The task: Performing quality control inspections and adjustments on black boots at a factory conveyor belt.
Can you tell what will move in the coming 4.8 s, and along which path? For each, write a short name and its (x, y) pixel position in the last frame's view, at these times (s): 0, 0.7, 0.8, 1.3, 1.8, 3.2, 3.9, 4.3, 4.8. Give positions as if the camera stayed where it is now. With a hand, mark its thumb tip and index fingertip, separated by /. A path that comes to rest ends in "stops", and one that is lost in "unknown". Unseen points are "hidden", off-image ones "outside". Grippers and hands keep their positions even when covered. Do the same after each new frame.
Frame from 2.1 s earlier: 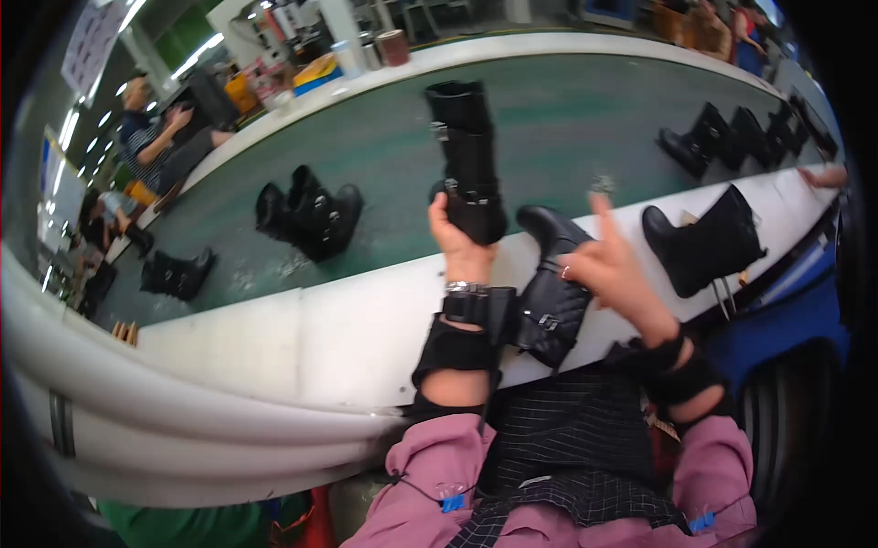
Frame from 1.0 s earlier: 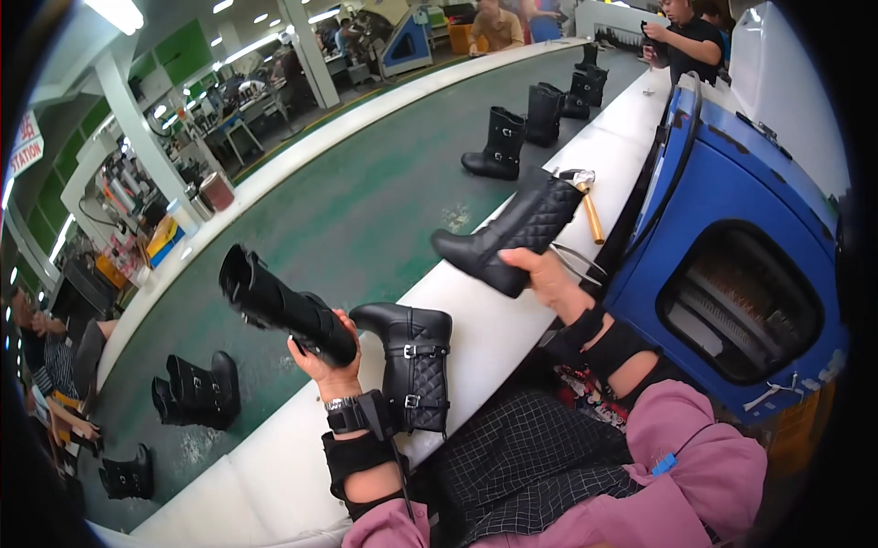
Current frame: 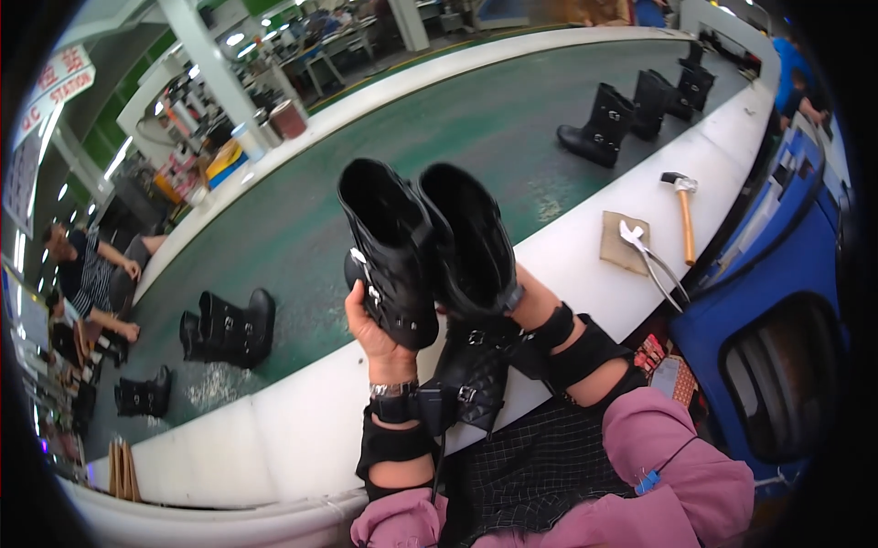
black quilted boot with buckles: (392, 260) (365, 243) stops
black quilted boot with buckles: (469, 244) (448, 197) stops
left hand: (355, 285)/(380, 253) (353, 287)/(364, 274) (354, 287)/(364, 274) (359, 288)/(371, 275) (360, 288)/(373, 274) (360, 290)/(369, 272) stops
right hand: (452, 265)/(437, 252) (487, 225)/(466, 221) (488, 224)/(467, 222) (487, 227)/(466, 222) (487, 226)/(467, 222) (484, 231)/(465, 223) (483, 232)/(467, 213) (484, 234)/(464, 218) (484, 233)/(462, 220)

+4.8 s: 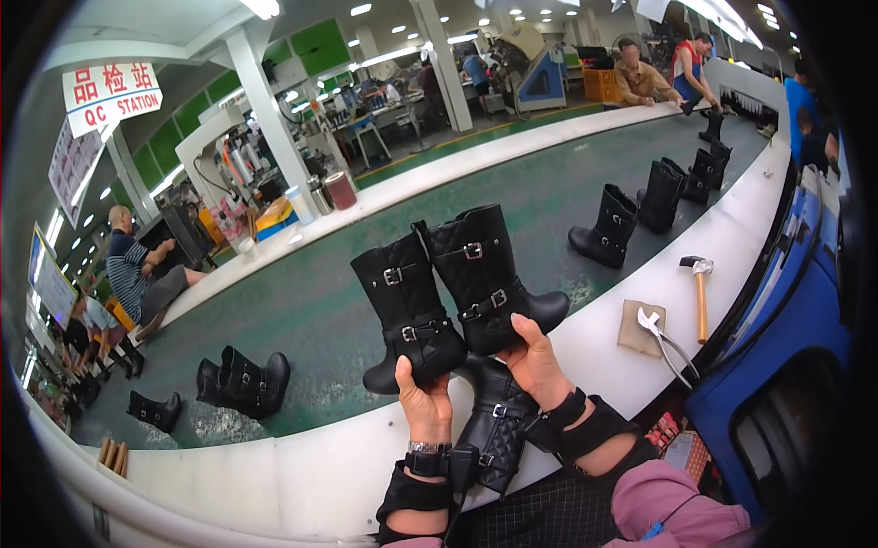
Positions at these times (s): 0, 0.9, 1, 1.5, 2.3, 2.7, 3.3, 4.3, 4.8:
black quilted boot with buckles: (409, 312) (421, 325) (416, 326) (411, 345) (432, 336) (440, 344) (443, 413) stops
black quilted boot with buckles: (487, 284) (471, 299) (466, 300) (469, 334) (493, 330) (511, 290) (570, 311) (591, 322) (595, 326)
left hand: (401, 358)/(408, 342) (408, 365)/(435, 347) (404, 369)/(432, 348) (404, 387)/(443, 361) (415, 381)/(450, 364) (404, 380)/(428, 369) (414, 438)/(383, 429) (599, 388)/(564, 335) (599, 401)/(570, 346)
right hand: (516, 318)/(497, 305) (518, 315)/(482, 326) (514, 318)/(476, 333) (501, 360)/(516, 347) (481, 402)/(488, 321) (518, 304)/(506, 307) (579, 338)/(567, 320) (583, 349)/(609, 283) (609, 346)/(621, 313)

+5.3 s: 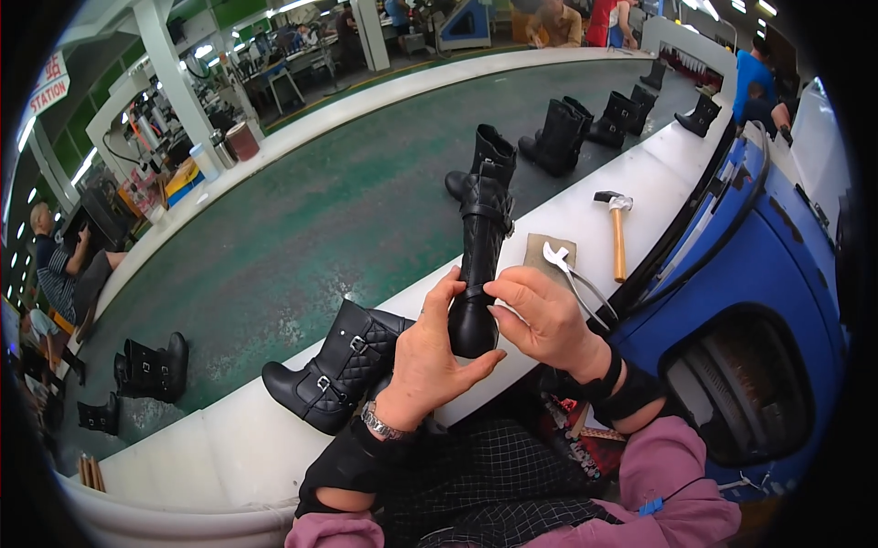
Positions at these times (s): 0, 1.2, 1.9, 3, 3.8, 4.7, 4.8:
black quilted boot with buckles: (480, 263) (480, 247) (484, 266) (504, 244) (492, 257) stops
left hand: (498, 350)/(457, 274) (493, 328)/(463, 285) (504, 369)/(467, 296) (504, 308)/(484, 267) (496, 315)/(473, 275) (492, 316)/(466, 276) (490, 324)/(464, 278)
right hand: (502, 310)/(494, 286) (495, 279)/(486, 259) (485, 337)/(497, 294) (512, 263)/(503, 244) (488, 248)/(488, 246) (476, 242)/(474, 216) (490, 261)/(485, 224)

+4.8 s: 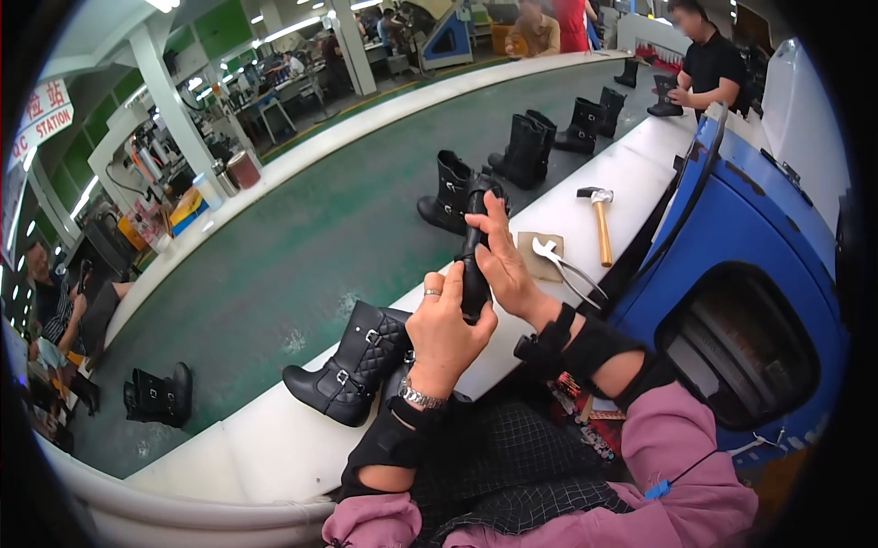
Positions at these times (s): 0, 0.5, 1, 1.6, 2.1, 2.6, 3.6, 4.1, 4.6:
black quilted boot with buckles: (353, 364) (353, 364) (353, 364) (353, 364) (362, 362) (322, 360) (370, 390) (431, 458) (478, 478)
black quilted boot with buckles: (476, 249) (472, 245) (475, 255) (514, 264) (504, 281) (493, 282) stops
left hand: (485, 304)/(458, 265) (482, 308)/(453, 261) (484, 323)/(456, 275) (487, 359)/(479, 307) (372, 381)/(337, 349) (313, 347)/(312, 338) (351, 382)/(360, 368) (362, 375)/(364, 378) (460, 504)/(448, 453)
right hand: (480, 250)/(472, 220) (478, 258)/(464, 236) (478, 274)/(468, 250) (498, 269)/(539, 220) (530, 275)/(536, 242) (420, 355)/(406, 321) (376, 377)/(362, 368) (369, 366)/(359, 356) (403, 394)/(390, 391)

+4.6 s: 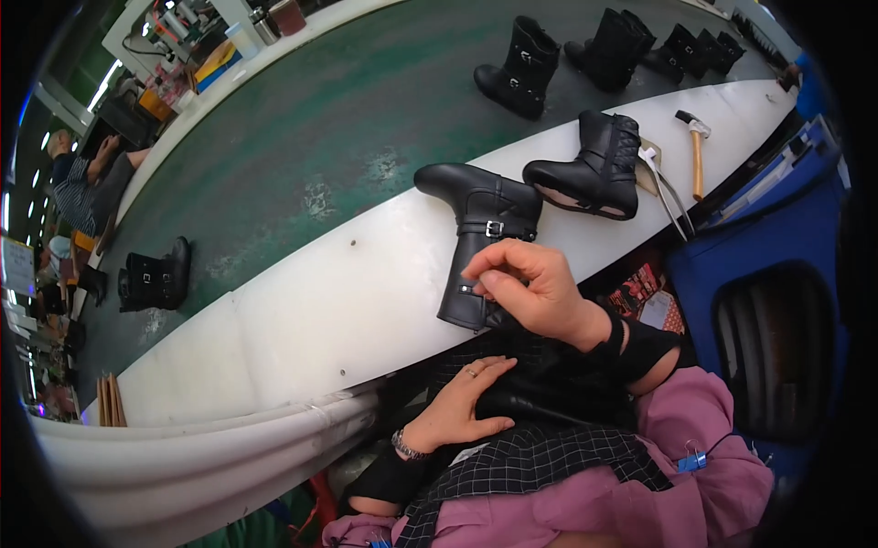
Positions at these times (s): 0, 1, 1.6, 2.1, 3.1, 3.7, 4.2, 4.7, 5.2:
black quilted boot with buckles: (542, 397) (450, 265) (384, 227) (379, 224) (391, 201) (435, 183) (444, 185) (405, 138) (410, 146)
left hand: (509, 422)/(509, 358) (419, 354)/(404, 284) (463, 321)/(383, 231) (444, 319)/(384, 230) (445, 285)/(394, 218) (411, 301)/(371, 271) (376, 264)/(419, 238) (377, 217)/(416, 207) (384, 225)/(419, 205)
right hand: (490, 278)/(473, 271) (470, 285)/(445, 265) (416, 289)/(401, 183) (395, 286)/(380, 142) (458, 193)/(453, 120) (425, 212)/(444, 185) (467, 238)/(458, 176) (612, 168)/(619, 196) (594, 224)/(615, 181)

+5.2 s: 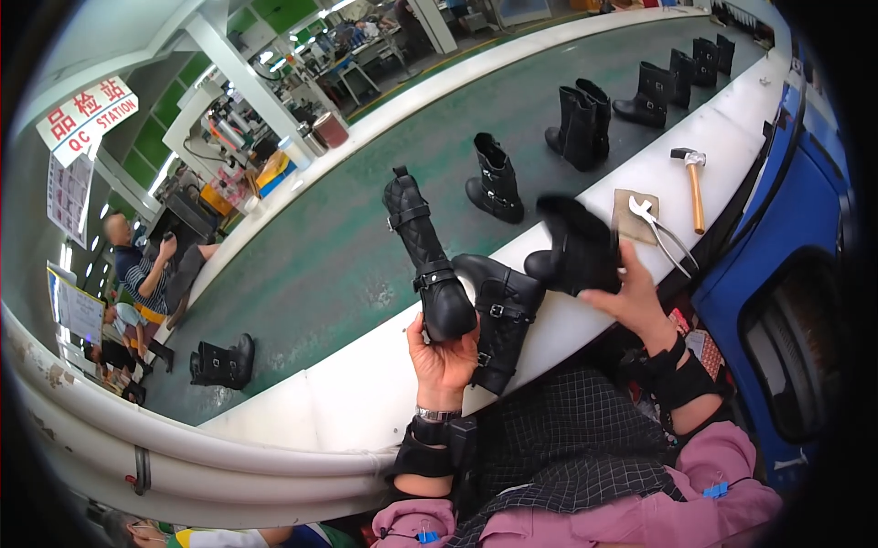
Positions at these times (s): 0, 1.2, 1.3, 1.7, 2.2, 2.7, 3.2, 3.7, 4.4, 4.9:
black quilted boot with buckles: (428, 256) (404, 201) (375, 202) (391, 226) (397, 238) stops
black quilted boot with buckles: (576, 251) (470, 213) (461, 157) (463, 188) (466, 201) (467, 198) (468, 201) stops
left hand: (418, 316)/(444, 299) (387, 271)/(413, 247) (363, 261)/(384, 240) (379, 278)/(394, 265) (386, 286)/(402, 275) (388, 287)/(402, 275) (391, 287)/(403, 275) stops
right hand: (589, 290)/(603, 248) (522, 210)/(481, 220) (526, 182)/(486, 178) (488, 211)/(468, 216) (486, 221)/(468, 226) (487, 219)/(470, 224) (489, 223)/(471, 228) stops

